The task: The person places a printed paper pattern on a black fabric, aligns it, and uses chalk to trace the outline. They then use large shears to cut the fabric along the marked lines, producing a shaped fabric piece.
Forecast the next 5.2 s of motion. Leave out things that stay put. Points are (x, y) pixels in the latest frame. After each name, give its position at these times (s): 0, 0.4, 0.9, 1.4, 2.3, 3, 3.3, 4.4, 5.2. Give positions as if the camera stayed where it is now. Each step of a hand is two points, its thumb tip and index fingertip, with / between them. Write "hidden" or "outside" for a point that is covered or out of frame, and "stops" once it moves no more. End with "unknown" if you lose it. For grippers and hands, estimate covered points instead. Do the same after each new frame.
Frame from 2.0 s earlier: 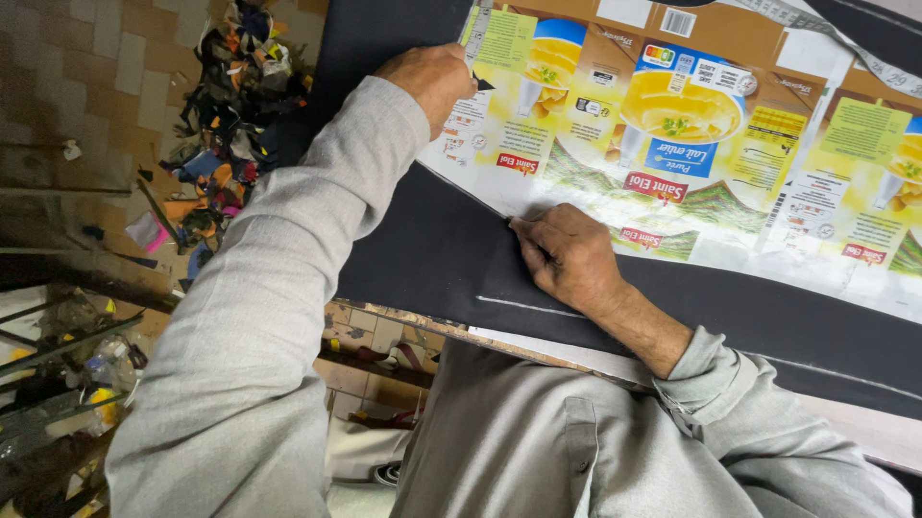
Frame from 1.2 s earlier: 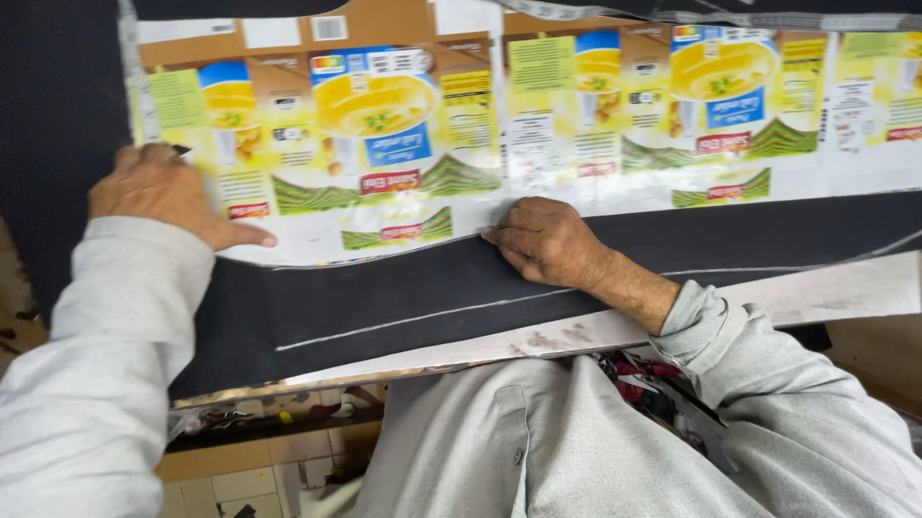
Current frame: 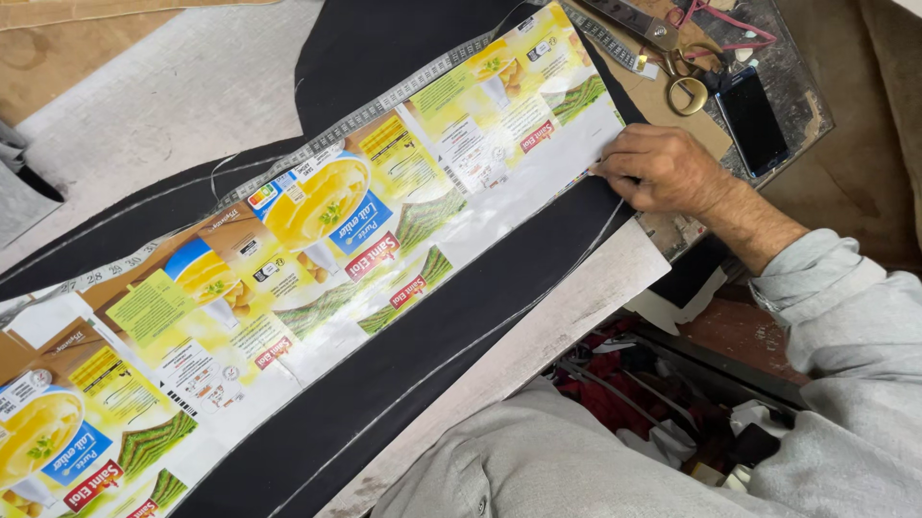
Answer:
white tailor's chalk: (594, 170) (640, 134) (623, 160) (605, 160) (584, 37) (554, 5) (553, 4) (522, 41) (307, 142)
right hand: (603, 176)/(606, 171) (649, 142)/(653, 137) (633, 166)/(632, 157) (617, 164)/(616, 155) (595, 33)/(593, 27) (554, 8)/outside (553, 3)/outside (527, 52)/(516, 43) (299, 151)/(281, 141)

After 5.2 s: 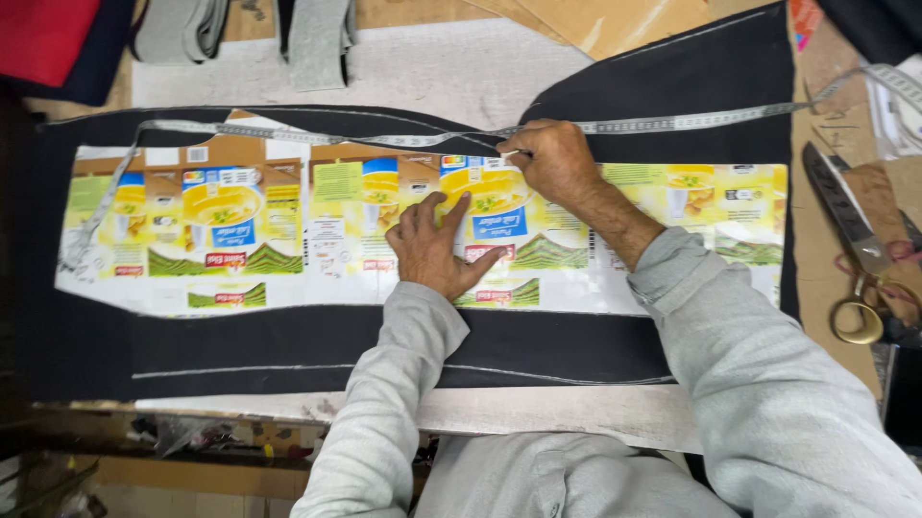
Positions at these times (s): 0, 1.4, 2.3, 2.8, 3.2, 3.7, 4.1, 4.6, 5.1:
white tailor's chalk: (510, 154) (532, 155) hidden hidden (489, 118) (469, 147) (346, 134) (234, 102) (209, 97)
measuring tape: (605, 127) (605, 127) hidden hidden (654, 41) stops
left hand: (501, 256)/(465, 199) (505, 258)/(467, 200) (510, 252)/(473, 196) (510, 252)/(474, 197) (509, 252)/(474, 196) (510, 253)/(474, 196) (511, 253)/(476, 196) (498, 267)/(472, 213) (332, 228)/(324, 203)
right hand: (500, 156)/(494, 143) (529, 157)/(526, 144) unknown

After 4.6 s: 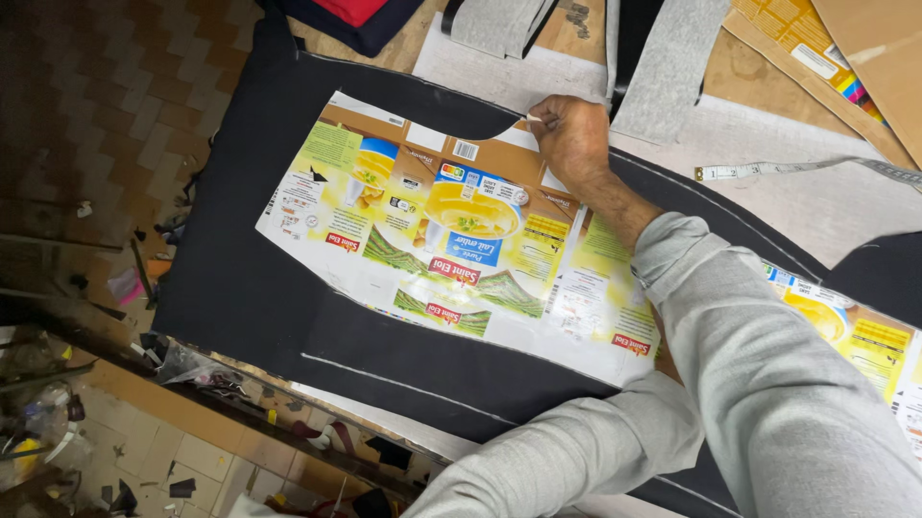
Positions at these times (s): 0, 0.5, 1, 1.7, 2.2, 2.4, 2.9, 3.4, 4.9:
printed paper pattern: (605, 281) (605, 281) (605, 281) (605, 281) (605, 281) (605, 281) (605, 281) (605, 281) (662, 304)
white tailor's chalk: (533, 118) (521, 107) (515, 112) (442, 127) (398, 108) (393, 107) (358, 102) (354, 98) hidden
left hand: (750, 397)/(728, 325) (597, 292)/(591, 260) (463, 231)/(441, 169) (462, 229)/(422, 148) (463, 227)/(426, 151) (462, 228)/(425, 149) (463, 227)/(417, 157) (462, 227)/(411, 169) (459, 228)/(404, 156)
right hand: (528, 119)/(528, 109) (512, 107)/(503, 98) (505, 120)/(497, 112) (439, 133)/(438, 118) (395, 111)/(392, 100) (393, 108)/(387, 98) (354, 97)/(351, 87) (359, 96)/(351, 90) (865, 424)/(903, 423)

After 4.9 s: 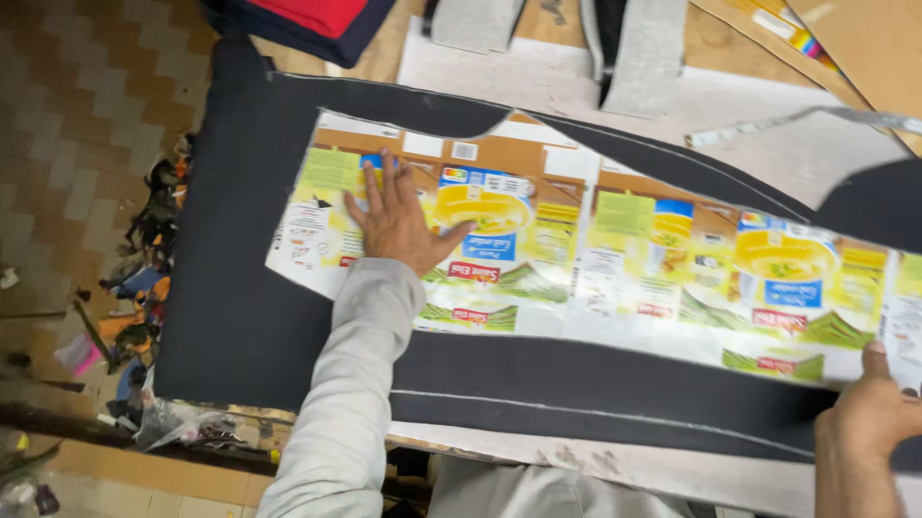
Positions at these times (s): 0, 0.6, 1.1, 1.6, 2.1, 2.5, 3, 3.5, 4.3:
printed paper pattern: (655, 266) (652, 273) outside hidden hidden hidden hidden hidden hidden
smaller black fabric piece: hidden outside outside outside outside outside hidden hidden (756, 344)
right hand: (867, 338)/(897, 331) (895, 395)/(873, 380) outside outside outside outside unknown

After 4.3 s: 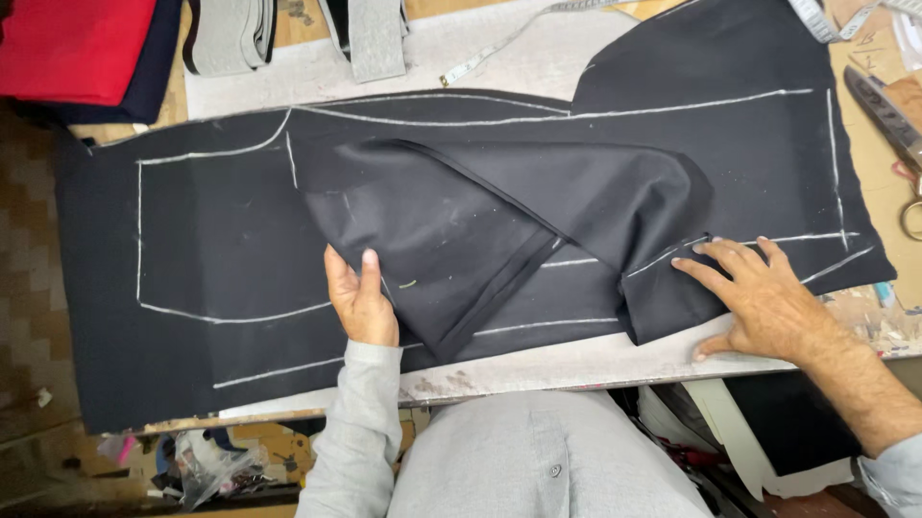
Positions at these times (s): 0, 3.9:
smaller black fabric piece: (504, 230) (481, 201)
left hand: (374, 253)/(350, 222) (289, 101)/(278, 96)

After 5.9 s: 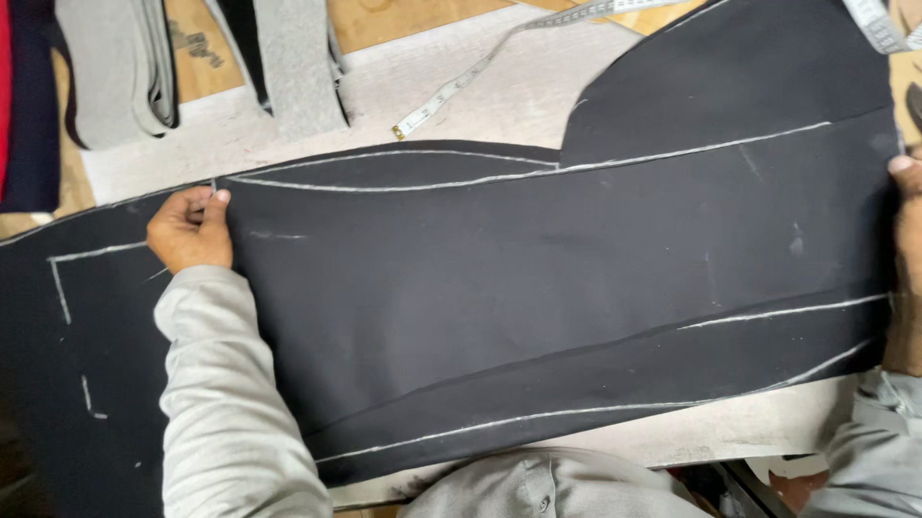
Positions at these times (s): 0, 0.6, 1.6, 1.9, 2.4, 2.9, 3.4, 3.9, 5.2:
smaller black fabric piece: (533, 273) (400, 278) (257, 309) (164, 133) (287, 21) (287, 21) (287, 21) hidden hidden
left hand: (226, 174)/(212, 172) (206, 418)/(142, 415) (236, 442)/(173, 416) (244, 423)/(175, 413) (240, 425)/(174, 418) unknown
right hand: (847, 164)/(880, 140) (539, 276)/(569, 226) (231, 372)/(245, 335) (174, 189)/(157, 131) (423, 317)/(460, 235) (732, 334)/(813, 301) outside outside outside

